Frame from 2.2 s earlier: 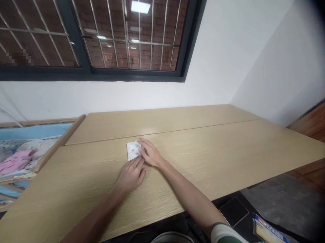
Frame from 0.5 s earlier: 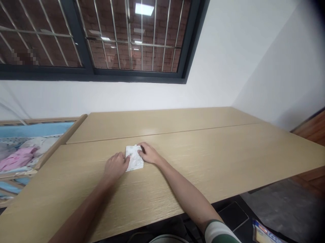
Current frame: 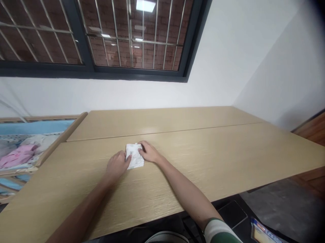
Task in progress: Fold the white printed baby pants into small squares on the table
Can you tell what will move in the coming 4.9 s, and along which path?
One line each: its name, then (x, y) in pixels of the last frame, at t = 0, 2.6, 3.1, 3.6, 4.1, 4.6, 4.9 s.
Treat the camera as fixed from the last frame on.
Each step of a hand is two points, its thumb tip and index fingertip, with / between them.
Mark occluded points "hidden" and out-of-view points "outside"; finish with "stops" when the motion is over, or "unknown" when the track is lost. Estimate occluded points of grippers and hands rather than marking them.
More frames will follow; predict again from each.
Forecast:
white printed baby pants: (135, 155) outside outside (111, 203) (137, 175) (135, 169) (135, 167)
right hand: (140, 149)/(137, 145) outside outside/(60, 221) (143, 137)/(139, 129) (152, 141)/(148, 139) (151, 137)/(148, 137) (150, 137)/(149, 135)

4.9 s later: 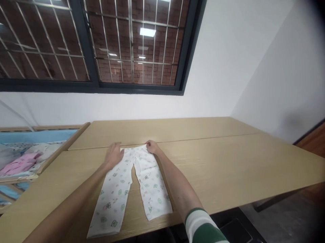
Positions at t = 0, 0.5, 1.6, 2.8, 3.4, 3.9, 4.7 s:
white printed baby pants: (130, 177) (129, 179) (114, 189) (114, 188) (114, 188) (119, 195) (126, 175)
left hand: (124, 149)/(123, 146) (176, 210)/(169, 209) (95, 222)/(91, 242) (109, 239)/(110, 217) (116, 232)/(117, 217) (111, 237)/(116, 233) (120, 167)/(117, 161)
right hand: (147, 146)/(145, 145) (146, 146)/(147, 145) (116, 148)/(116, 145) (109, 175)/(108, 164) (122, 156)/(118, 151) (133, 234)/(122, 222) (134, 157)/(135, 154)

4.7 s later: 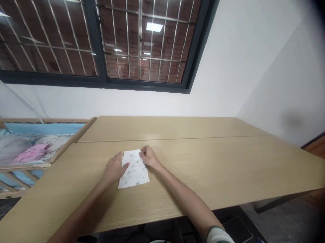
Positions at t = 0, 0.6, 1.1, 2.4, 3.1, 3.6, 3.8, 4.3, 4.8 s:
white printed baby pants: (134, 169) (133, 169) (133, 169) (132, 157) (133, 157) (133, 157) (133, 156) (133, 154) (139, 159)
left hand: (128, 161)/(125, 156) (139, 197)/(135, 184) (126, 188)/(130, 186) (125, 157)/(122, 153) (134, 165)/(130, 152) (135, 166)/(133, 151) (135, 166)/(133, 152) (127, 155)/(129, 155) (131, 164)/(131, 155)
right hand: (141, 152)/(141, 149) (125, 173)/(122, 163) (134, 156)/(133, 147) (140, 153)/(141, 145) (133, 161)/(134, 150) (138, 165)/(135, 152) (141, 160)/(136, 152) (137, 156)/(142, 143) (143, 151)/(149, 145)

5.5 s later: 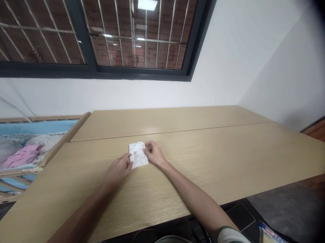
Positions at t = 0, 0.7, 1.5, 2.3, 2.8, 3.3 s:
left hand: (131, 161)/(131, 156) (131, 161)/(131, 158) (136, 163)/(136, 160) (140, 172)/(143, 167) (140, 170)/(142, 161) (130, 157)/(128, 158)
right hand: (143, 149)/(145, 145) (144, 149)/(143, 146) (143, 150)/(142, 147) (135, 158)/(128, 155) (140, 149)/(138, 140) (141, 149)/(140, 139)

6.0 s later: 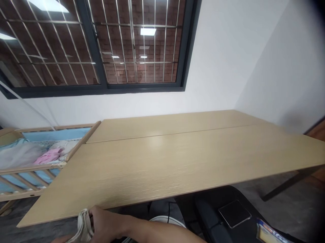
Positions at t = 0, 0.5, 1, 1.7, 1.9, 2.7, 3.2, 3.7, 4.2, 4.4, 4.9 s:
white printed baby pants: (84, 227) (73, 229) (125, 172) (139, 179) (138, 177) (138, 170) (138, 165) (137, 166) (131, 165) (127, 166) (126, 170)
right hand: outside/(78, 239) (90, 216)/(92, 209) (142, 140)/(139, 138) (151, 153)/(149, 149) (150, 150)/(149, 145) unknown

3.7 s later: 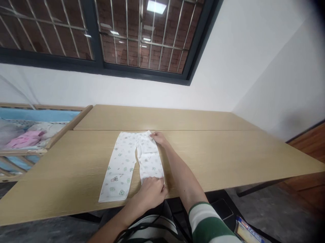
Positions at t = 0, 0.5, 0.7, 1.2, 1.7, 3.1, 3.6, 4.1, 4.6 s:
white printed baby pants: (133, 162) (126, 162) (122, 163) (120, 167) (119, 168) (121, 167) (121, 167) (132, 172) (133, 160)
left hand: (163, 186)/(162, 189) (151, 180)/(148, 193) (139, 182)/(135, 197) (109, 189)/(103, 204) (98, 197)/(98, 204) (124, 208)/(126, 194) (127, 210)/(135, 199) (123, 207)/(131, 205) (125, 160)/(124, 159)
right hand: (150, 135)/(153, 137) (144, 127)/(147, 131) (134, 127)/(137, 130) (121, 136)/(121, 137) (118, 137)/(119, 138) (119, 140)/(122, 132) (132, 153)/(128, 150) (144, 199)/(135, 197) (141, 153)/(143, 156)

